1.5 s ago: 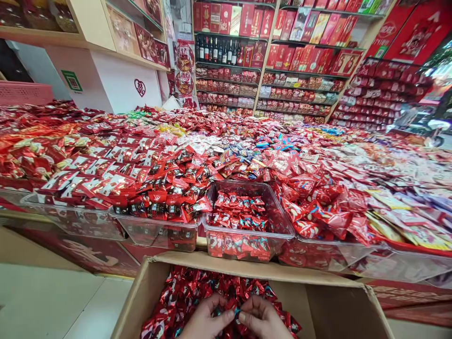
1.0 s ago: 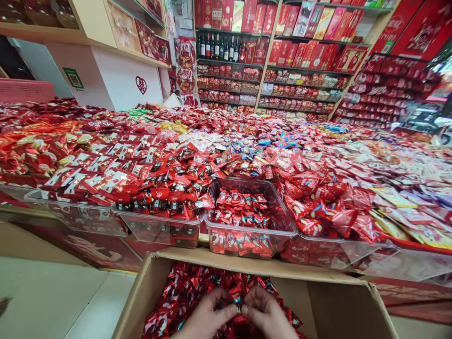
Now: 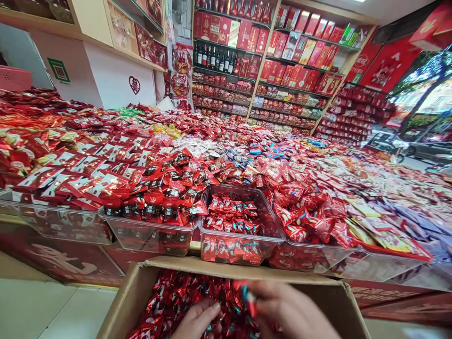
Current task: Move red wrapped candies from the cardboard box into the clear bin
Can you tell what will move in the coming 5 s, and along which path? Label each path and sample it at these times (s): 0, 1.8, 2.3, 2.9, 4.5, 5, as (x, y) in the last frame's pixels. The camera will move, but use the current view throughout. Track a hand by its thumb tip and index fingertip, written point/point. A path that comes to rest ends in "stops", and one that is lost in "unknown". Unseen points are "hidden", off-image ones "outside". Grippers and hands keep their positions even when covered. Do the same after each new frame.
red wrapped candy: hidden hidden hidden (220, 318) (223, 330) hidden
right hand: (259, 314)/(245, 311) (234, 241)/(230, 240) (235, 235)/(235, 235) (244, 260)/(247, 254) outside (260, 223)/(260, 227)

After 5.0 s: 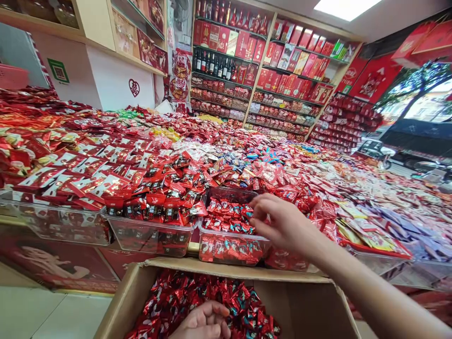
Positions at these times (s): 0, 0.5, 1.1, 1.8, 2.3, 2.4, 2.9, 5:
red wrapped candy: hidden hidden hidden hidden hidden (235, 298) (224, 309) hidden
left hand: (219, 328)/(227, 314) (222, 334)/(229, 318) outside/(231, 330) unknown
right hand: (257, 221)/(257, 226) (245, 247)/(245, 244) (249, 257)/(248, 247) unknown

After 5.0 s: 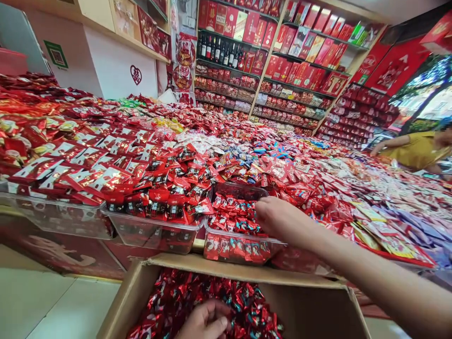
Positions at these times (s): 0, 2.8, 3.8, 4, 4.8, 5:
red wrapped candy: hidden (223, 326) (230, 308) (230, 316) (216, 221) hidden

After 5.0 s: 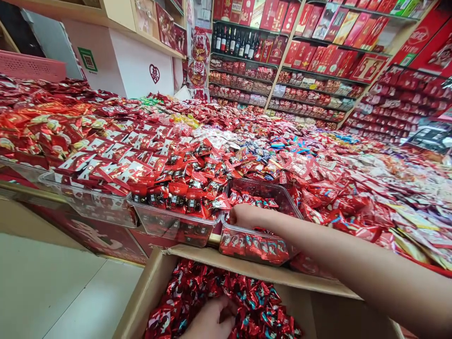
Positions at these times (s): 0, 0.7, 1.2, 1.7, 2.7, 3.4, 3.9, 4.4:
red wrapped candy: hidden hidden hidden (239, 324) (246, 306) (237, 234) (232, 199) hidden
left hand: (231, 320)/(239, 317) outside outside (236, 308)/(239, 305) (241, 307)/(237, 299) (235, 307)/(233, 296) unknown
right hand: (237, 233)/(234, 231) (247, 215)/(244, 217) outside (250, 312)/(248, 311) (251, 315)/(254, 306) (273, 206)/(266, 202) (235, 207)/(230, 207) (235, 202)/(233, 202)

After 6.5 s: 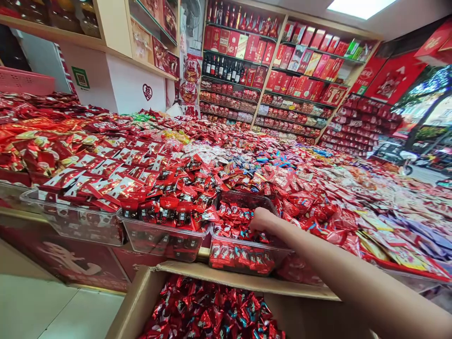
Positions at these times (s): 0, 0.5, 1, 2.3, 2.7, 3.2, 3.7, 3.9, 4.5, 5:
red wrapped candy: hidden hidden hidden (239, 335) (259, 311) (268, 264) (248, 223) hidden hidden hidden
right hand: (257, 232)/(256, 231) (255, 222)/(254, 221) unknown

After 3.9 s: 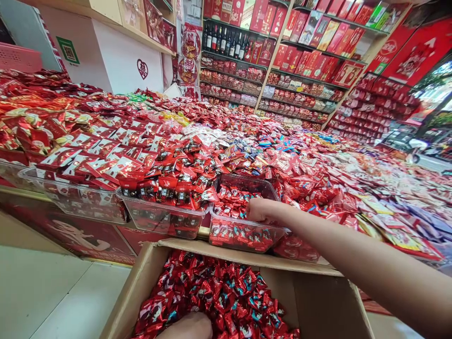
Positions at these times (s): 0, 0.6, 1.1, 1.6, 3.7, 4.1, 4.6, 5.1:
red wrapped candy: hidden hidden hidden hidden hidden (237, 292) (238, 292) (249, 273)
right hand: (248, 232)/(250, 229) (252, 238)/(255, 234) (254, 281)/(257, 272) (249, 284)/(246, 281) (252, 216)/(248, 218) (244, 301)/(240, 291) (251, 297)/(241, 283) (264, 275)/(259, 268)

